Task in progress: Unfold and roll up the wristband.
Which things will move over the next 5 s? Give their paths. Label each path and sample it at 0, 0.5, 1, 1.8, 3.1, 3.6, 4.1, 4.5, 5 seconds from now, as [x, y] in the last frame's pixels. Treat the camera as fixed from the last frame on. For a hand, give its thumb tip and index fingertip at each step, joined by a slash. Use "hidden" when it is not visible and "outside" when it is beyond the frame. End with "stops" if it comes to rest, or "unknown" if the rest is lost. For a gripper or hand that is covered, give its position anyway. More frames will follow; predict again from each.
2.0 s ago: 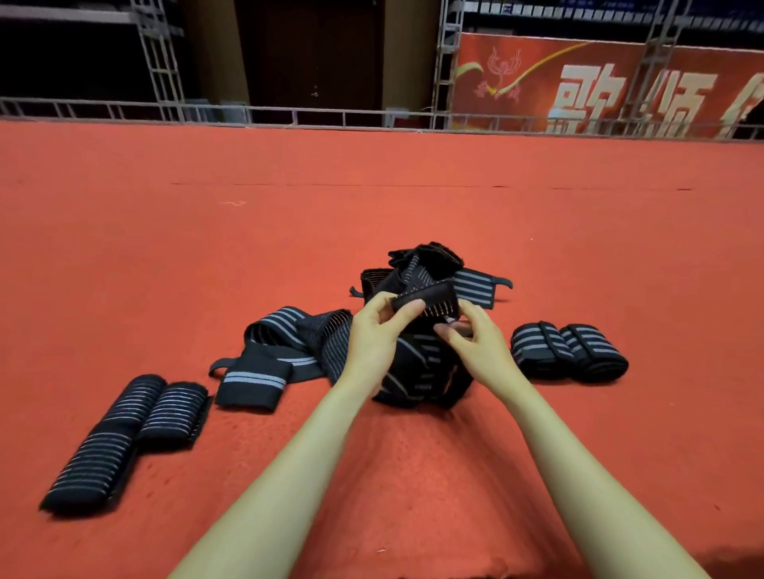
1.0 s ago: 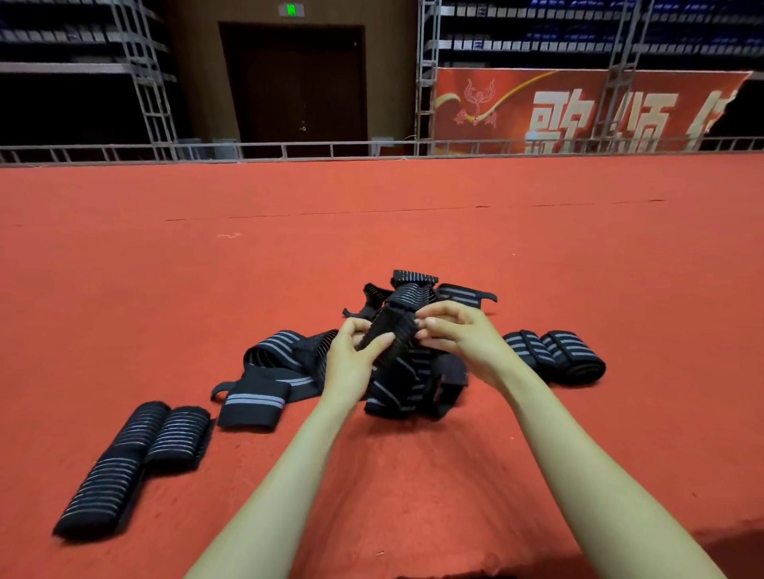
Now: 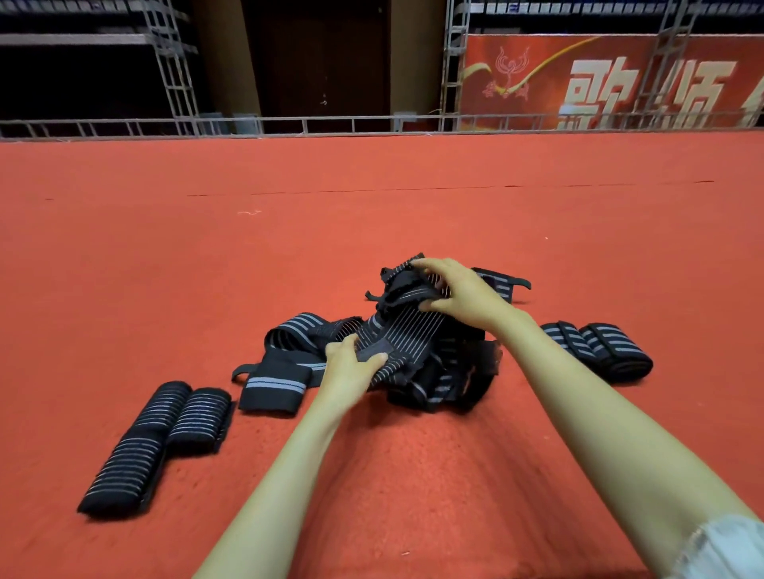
black wristband with thin stripes: [408, 332] [402, 325] [378, 335] [412, 334] [352, 406] [390, 409] [398, 434] [408, 436] [420, 477]
left hand: [384, 351]/[362, 334] [349, 346]/[350, 335] [328, 347]/[330, 338] [383, 361]/[391, 352] [337, 391]/[318, 389] [289, 416]/[274, 402] [267, 418]/[262, 407] [261, 428]/[254, 414] [275, 465]/[269, 443]
right hand: [423, 304]/[411, 265] [454, 259]/[458, 258] [467, 291]/[471, 288] [388, 318]/[392, 300] [385, 427]/[392, 399] [472, 370]/[477, 361] [514, 368]/[499, 350] [527, 368]/[529, 370] [566, 445]/[570, 437]

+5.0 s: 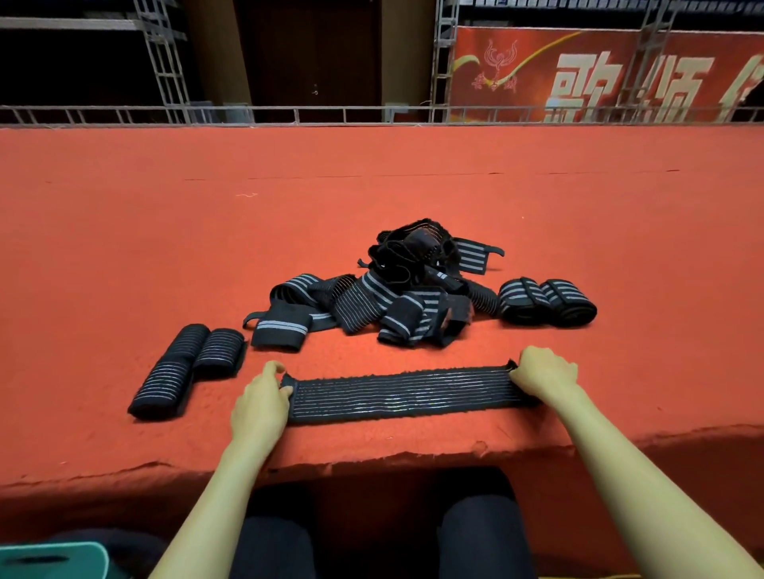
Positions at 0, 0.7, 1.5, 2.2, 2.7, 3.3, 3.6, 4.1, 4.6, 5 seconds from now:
black wristband with thin stripes: [414, 239] [414, 239] [424, 236] [424, 251] [406, 275] [400, 282] [369, 283] [347, 286] [343, 286] [335, 291]
tangled pile of black striped wristbands: [413, 289] [413, 289] [424, 280] [426, 279] [425, 287] [421, 289] [424, 287] [419, 284] [406, 289] [407, 290]
left hand: [286, 383]/[280, 367] [402, 384]/[400, 378] [423, 254]/[424, 245] [419, 248]/[414, 238] [407, 268]/[398, 265] [393, 280]/[394, 282] [350, 273]/[352, 283] [322, 283]/[330, 281] [304, 280]/[311, 281] [287, 288]/[294, 290]
right hand: [521, 367]/[526, 363] [433, 381]/[432, 374] [437, 228]/[440, 234] [419, 231]/[420, 230] [417, 279]/[420, 268] [409, 277]/[405, 271] [448, 253]/[448, 247] [371, 285]/[371, 265] [373, 261]/[371, 266] [404, 252]/[399, 258]

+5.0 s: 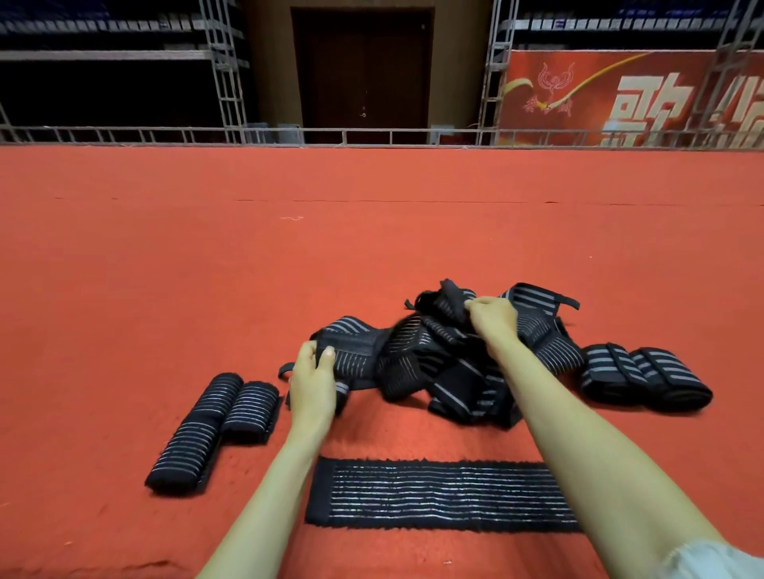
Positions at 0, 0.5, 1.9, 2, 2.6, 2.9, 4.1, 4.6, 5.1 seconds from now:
black wristband with thin stripes: [384, 356] [371, 346] [418, 344] [422, 342] [418, 347] [391, 327] [450, 391] [445, 417] [453, 482]
left hand: [329, 346]/[337, 349] [288, 332]/[294, 337] [402, 322]/[418, 329] [412, 322]/[410, 311] [396, 339]/[397, 339] [362, 308]/[363, 304] [346, 388]/[338, 386] [334, 442]/[338, 431] [339, 486]/[323, 438]
right hand: [464, 306]/[458, 311] [422, 338]/[421, 330] [427, 318]/[420, 301] [428, 318]/[426, 312] [463, 304]/[465, 310] [446, 321]/[426, 279] [544, 372]/[558, 380] [585, 410]/[579, 402] [602, 514]/[592, 496]

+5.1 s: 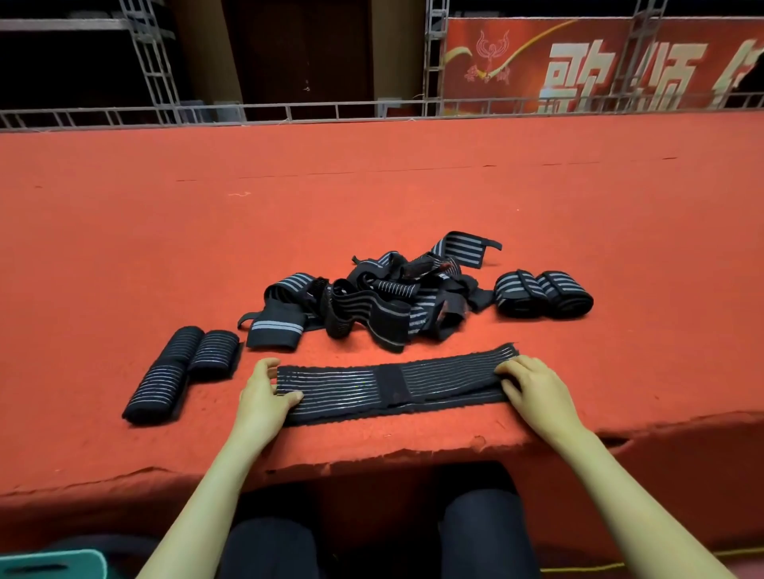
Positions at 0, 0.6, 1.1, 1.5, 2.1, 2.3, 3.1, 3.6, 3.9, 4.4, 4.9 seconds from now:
black wristband with thin stripes: [406, 408] [403, 402] [406, 401] [413, 395] [417, 393] [418, 392] [430, 391] [438, 386] [446, 385] [443, 384] [416, 390]
black wristband with thin stripes: [393, 383] [397, 389] [396, 389] [410, 384] [413, 385] [414, 385] [426, 385] [437, 381] [444, 380] [441, 379] [413, 385]
left hand: [299, 398]/[282, 364] [299, 398]/[284, 367] [298, 395]/[287, 366] [290, 396]/[285, 368] [287, 399]/[268, 399] [286, 400]/[275, 399] [307, 407]/[309, 395] [327, 402]/[328, 385] [335, 401]/[342, 389] [339, 387]/[330, 382] [309, 401]/[301, 391]
right hand: [508, 392]/[500, 379] [517, 391]/[511, 389] [435, 395]/[428, 386] [333, 412]/[329, 377] [334, 415]/[332, 387] [335, 414]/[329, 384] [335, 414]/[332, 386] [359, 411]/[355, 375] [362, 412]/[363, 375] [360, 412]/[362, 396] [335, 420]/[339, 398]

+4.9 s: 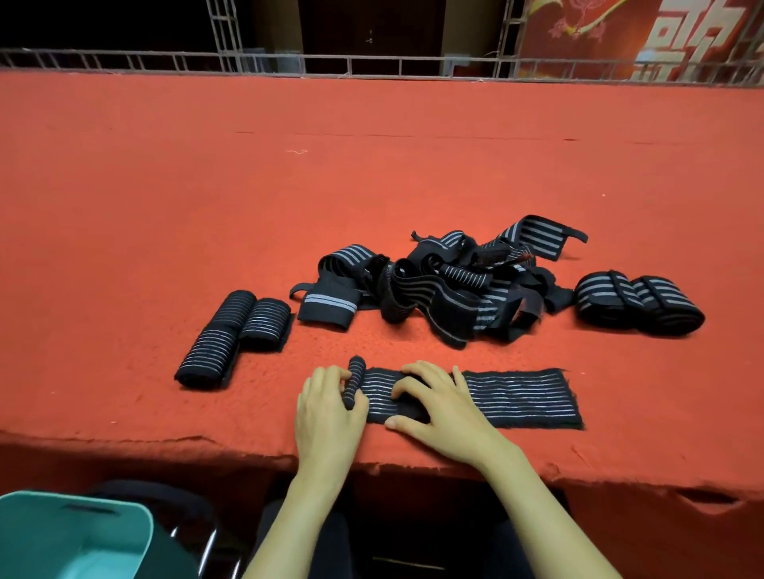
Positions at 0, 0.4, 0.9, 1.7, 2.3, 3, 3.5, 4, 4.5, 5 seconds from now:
black wristband with thin stripes: [477, 398] [494, 398] [510, 398] [464, 394] [420, 393] [438, 394] [450, 393] [432, 390] [468, 393] [456, 386]
black wristband with thin stripes: [477, 394] [494, 394] [510, 394] [461, 392] [420, 390] [439, 391] [450, 391] [429, 387] [468, 391] [456, 384]
left hand: [360, 392]/[352, 380] [374, 400]/[384, 388] [396, 397]/[392, 379] [421, 392]/[405, 372] [356, 388]/[337, 375] [375, 385]/[366, 367] [394, 390]/[409, 378] [414, 387]/[406, 368] [450, 383]/[466, 366] [461, 386]/[443, 365]
right hand: [386, 418]/[391, 393] [406, 425]/[405, 391] [415, 411]/[424, 396] [462, 404]/[475, 396] [473, 375]/[511, 352] [513, 390]/[520, 383] [505, 394]/[504, 383] [437, 399]/[431, 381] [488, 397]/[477, 383] [479, 405]/[469, 380]

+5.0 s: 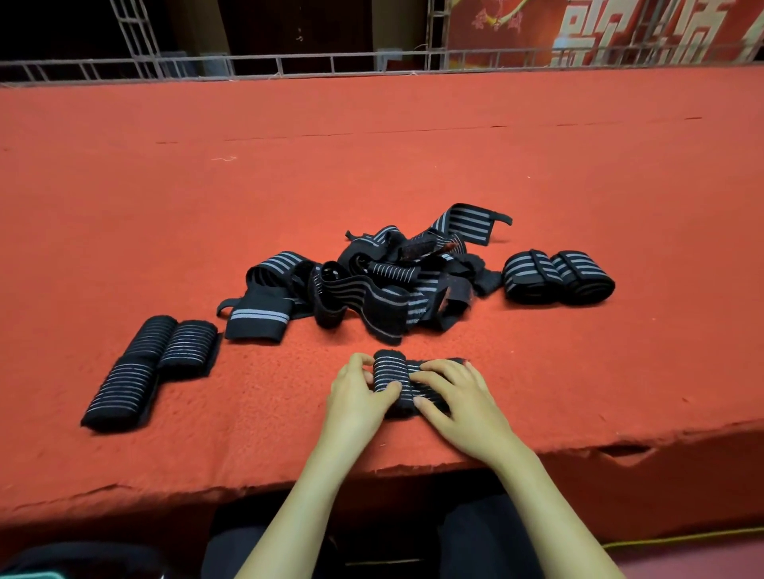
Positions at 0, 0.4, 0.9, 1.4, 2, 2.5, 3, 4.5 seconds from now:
black wristband with thin stripes: [394, 382] [335, 390] [352, 389] [358, 389] [411, 385] [366, 376] [360, 375] [164, 384]
black wristband with thin stripes: [393, 380] [333, 388] [350, 386] [357, 386] [410, 383] [366, 373] [360, 372] [164, 382]
left hand: [398, 381]/[379, 362] [333, 395]/[319, 373] [351, 393]/[354, 384] [362, 400]/[344, 378] [409, 396]/[394, 371] [356, 392]/[356, 346] [350, 386]/[350, 345] [156, 418]/[151, 395]
right hand: [416, 397]/[407, 374] [353, 420]/[347, 389] [359, 421]/[362, 382] [391, 392]/[376, 381] [417, 383]/[419, 360] [379, 390]/[368, 351] [371, 389]/[365, 339] [173, 407]/[181, 371]

